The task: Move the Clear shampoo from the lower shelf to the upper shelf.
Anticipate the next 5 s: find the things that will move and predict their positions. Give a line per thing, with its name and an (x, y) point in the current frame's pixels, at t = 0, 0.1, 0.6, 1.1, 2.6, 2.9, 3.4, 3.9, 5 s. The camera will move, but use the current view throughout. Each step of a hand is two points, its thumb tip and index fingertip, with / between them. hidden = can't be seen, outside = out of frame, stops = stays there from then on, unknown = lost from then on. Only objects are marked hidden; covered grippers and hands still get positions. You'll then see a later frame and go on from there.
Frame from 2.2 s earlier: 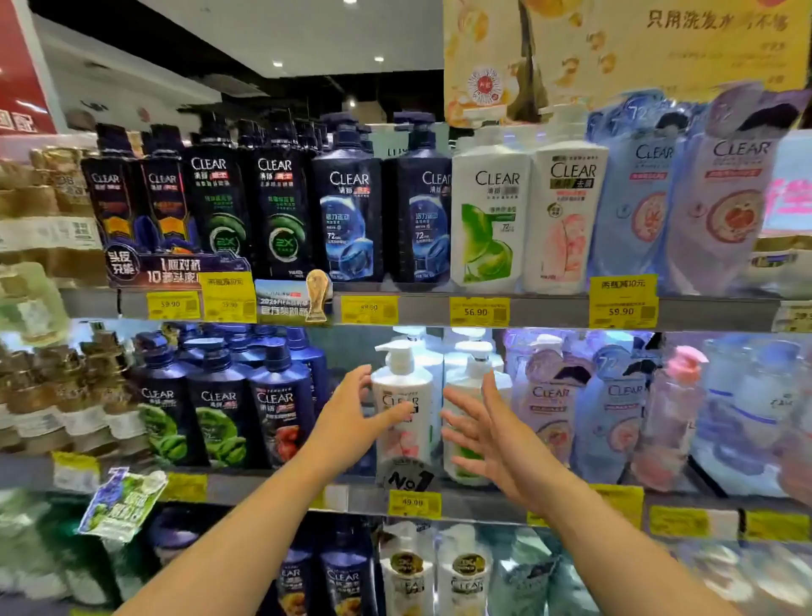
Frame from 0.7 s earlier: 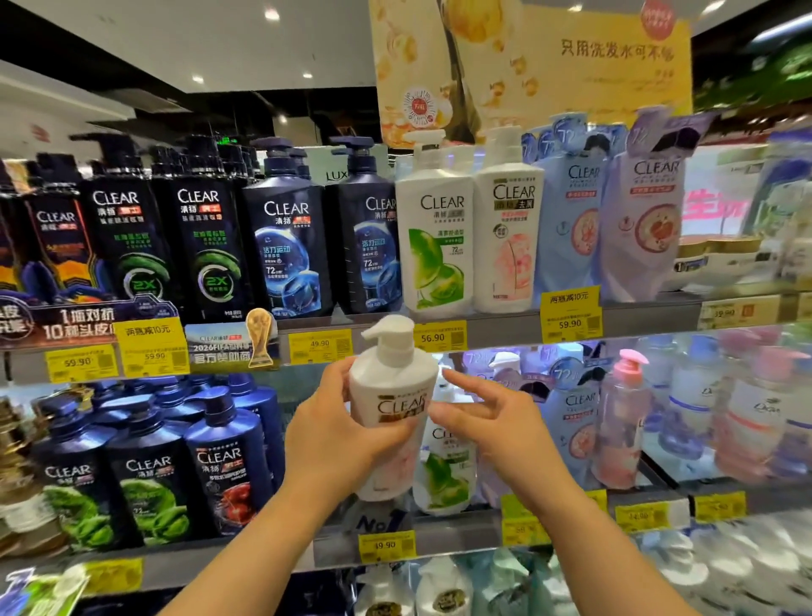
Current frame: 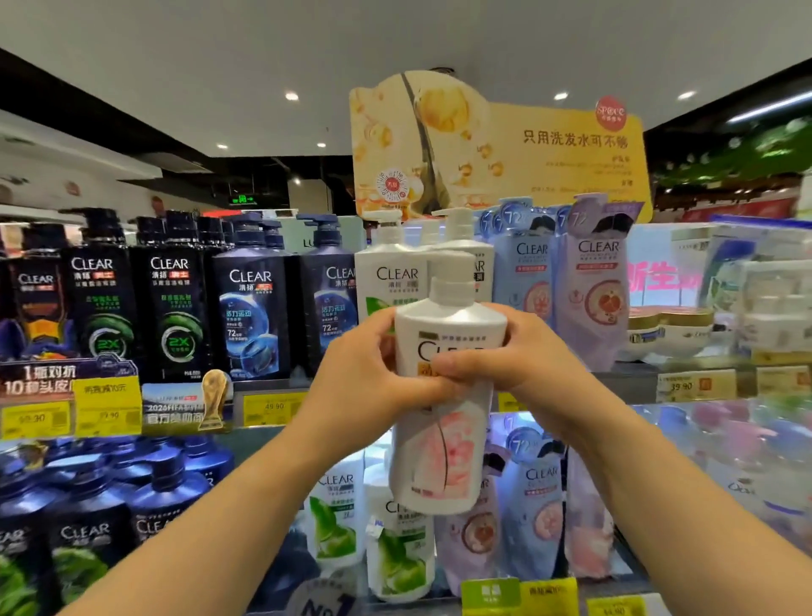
white Clear pump bottle with pink flower label: (444, 394) (459, 385) (500, 329) (495, 307) (382, 300) (383, 300) (391, 302) (393, 302) (382, 305)
white Clear pump bottle with green lime label: (387, 286) (387, 286) (394, 307) (397, 306) (301, 516) (306, 504) (306, 529) (327, 527) (326, 522)
left hand: (454, 399)/(438, 325) (471, 378)/(451, 308) (432, 291)/(400, 231) (418, 296)/(427, 247) (311, 508)/(323, 457) (304, 521)/(322, 472) (311, 530)/(324, 487) (334, 522)/(349, 479) (326, 258)/(321, 210)
right hand: (437, 373)/(432, 326) (454, 352)/(447, 313) (503, 277)/(491, 269) (474, 255)/(483, 256) (375, 282)/(384, 263) (373, 280)/(387, 253) (380, 273)/(408, 257) (386, 264)/(412, 267) (359, 250)/(364, 230)

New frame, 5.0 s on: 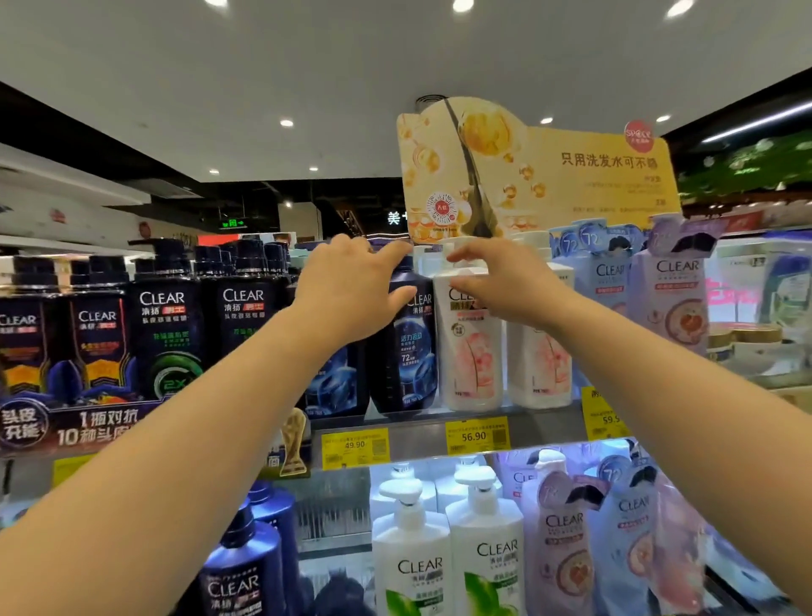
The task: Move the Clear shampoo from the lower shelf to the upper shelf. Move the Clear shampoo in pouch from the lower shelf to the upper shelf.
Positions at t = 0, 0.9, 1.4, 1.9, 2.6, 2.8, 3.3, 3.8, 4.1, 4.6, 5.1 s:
light blue Clear bottle with 72-hour tag: (627, 540) (627, 540) (627, 540) (627, 540) (627, 540) (622, 529) (644, 544) (712, 479) (711, 404) (689, 371) (675, 349)
lilac Clear bottle with 72-hour tag: (672, 298) (672, 298) (672, 298) (672, 298) (672, 298) (672, 298) (672, 298) (672, 298) (672, 298) (682, 304) (703, 296)
left hand: (417, 286)/(405, 237) (406, 296)/(429, 254) (431, 311)/(412, 273) (607, 512)/(596, 492) (665, 516)/(637, 487) (660, 522)/(646, 502) (662, 528)/(643, 519) (793, 451)/(714, 404) (760, 375)/(718, 329) (753, 326)/(702, 299) (732, 298)/(683, 278)
right hand: (450, 277)/(448, 256) (457, 313)/(451, 263) (491, 335)/(492, 300) (680, 461)/(678, 449) (637, 492)/(613, 434) (645, 506)/(616, 454) (662, 524)/(638, 473) (755, 442)/(752, 407) (780, 312)/(735, 319) (683, 282)/(674, 271) (713, 282)/(703, 255)

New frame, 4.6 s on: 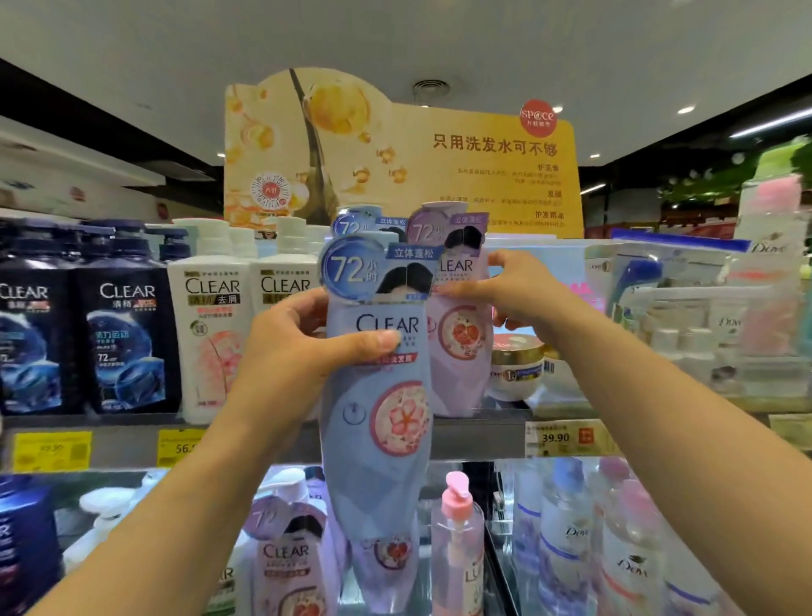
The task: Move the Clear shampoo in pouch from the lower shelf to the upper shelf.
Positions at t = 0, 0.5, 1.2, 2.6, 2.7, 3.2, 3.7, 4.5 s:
light blue Clear bottle with 72-hour tag: (376, 394) (347, 367) (270, 413) (265, 440) (296, 416) (469, 279) (454, 309) (455, 313)
lilac Clear bottle with 72-hour tag: (457, 311) (457, 302) (400, 536) (375, 549) stops
left hand: (396, 343)/(379, 305) (368, 306)/(349, 278) (285, 360)/(274, 319) (279, 392)/(280, 347) (312, 369)/(313, 325) (481, 230)/(471, 212) (461, 260)/(430, 258) (444, 294)/(417, 281)
right hand: (440, 285)/(461, 271) (445, 285)/(472, 253) (404, 563)/(414, 486) (404, 468)/(408, 471) (398, 423)/(400, 405) (485, 269)/(482, 219) (461, 298)/(460, 262) (456, 298)/(454, 281)

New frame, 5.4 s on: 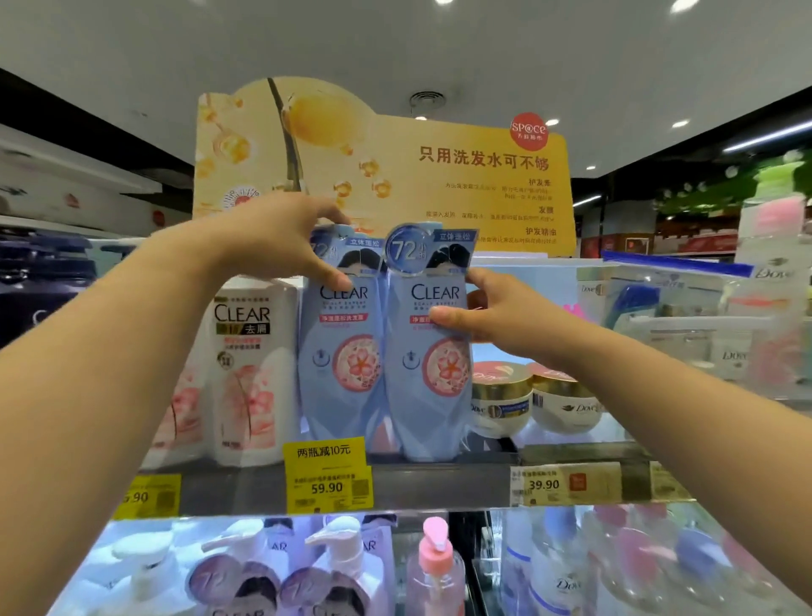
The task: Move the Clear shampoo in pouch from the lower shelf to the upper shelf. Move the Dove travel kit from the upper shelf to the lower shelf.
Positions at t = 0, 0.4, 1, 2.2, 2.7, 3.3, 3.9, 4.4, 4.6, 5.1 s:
white Dove jar with gold lid: hidden hidden hidden hidden (716, 254) (648, 301) (658, 345) (787, 351) stops
Head & Shoulders travel kit with blue zip: (666, 298) (666, 298) (666, 298) (666, 298) (666, 298) (666, 298) (673, 300) (680, 302) (673, 285) outside
left hand: (352, 288)/(347, 229) (341, 289)/(358, 250) (338, 293)/(373, 244) (662, 205)/(605, 236) (664, 164)/(612, 198) (604, 181)/(535, 223) (590, 230)/(532, 264) (682, 278)/(627, 268) (676, 303)/(629, 277) outside/(793, 224)
right hand: (429, 312)/(430, 287) (431, 313)/(434, 287) (426, 309)/(438, 281) (652, 224)/(630, 237) (633, 176)/(613, 222) (552, 213)/(549, 257) (559, 246)/(560, 284) (654, 285)/(661, 276) (655, 254)/(657, 249) outside

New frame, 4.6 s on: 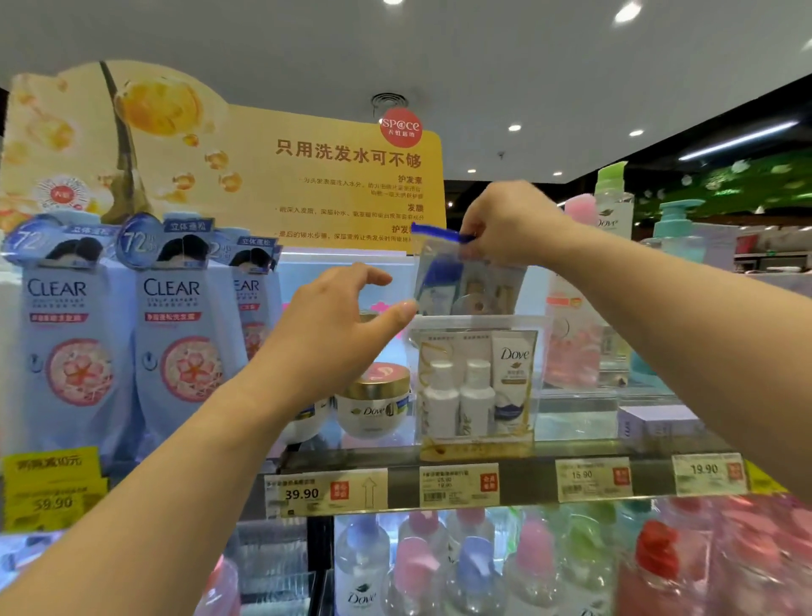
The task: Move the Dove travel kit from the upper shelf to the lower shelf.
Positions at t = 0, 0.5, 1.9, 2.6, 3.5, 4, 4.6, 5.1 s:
Head & Shoulders travel kit with blue zip: (469, 282) (562, 196) hidden outside outside outside outside outside
left hand: (414, 299)/(394, 272) (539, 268)/(492, 215) unknown
right hand: (458, 250)/(464, 246) (577, 97)/(578, 97) unknown

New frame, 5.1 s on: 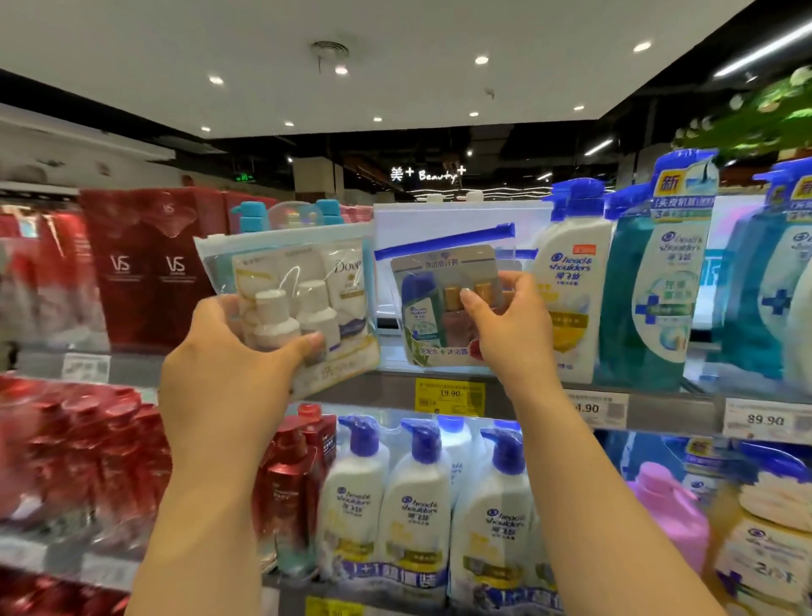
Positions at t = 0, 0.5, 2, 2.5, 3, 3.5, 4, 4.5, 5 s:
clear Dove travel kit pouch: (298, 309) (334, 369) outside outside outside outside outside outside outside
left hand: (324, 330)/(254, 303) (353, 394)/(294, 361) outside outside outside outside outside outside outside
right hand: (467, 287)/(487, 275) (470, 304)/(512, 277) outside outside outside outside outside outside outside

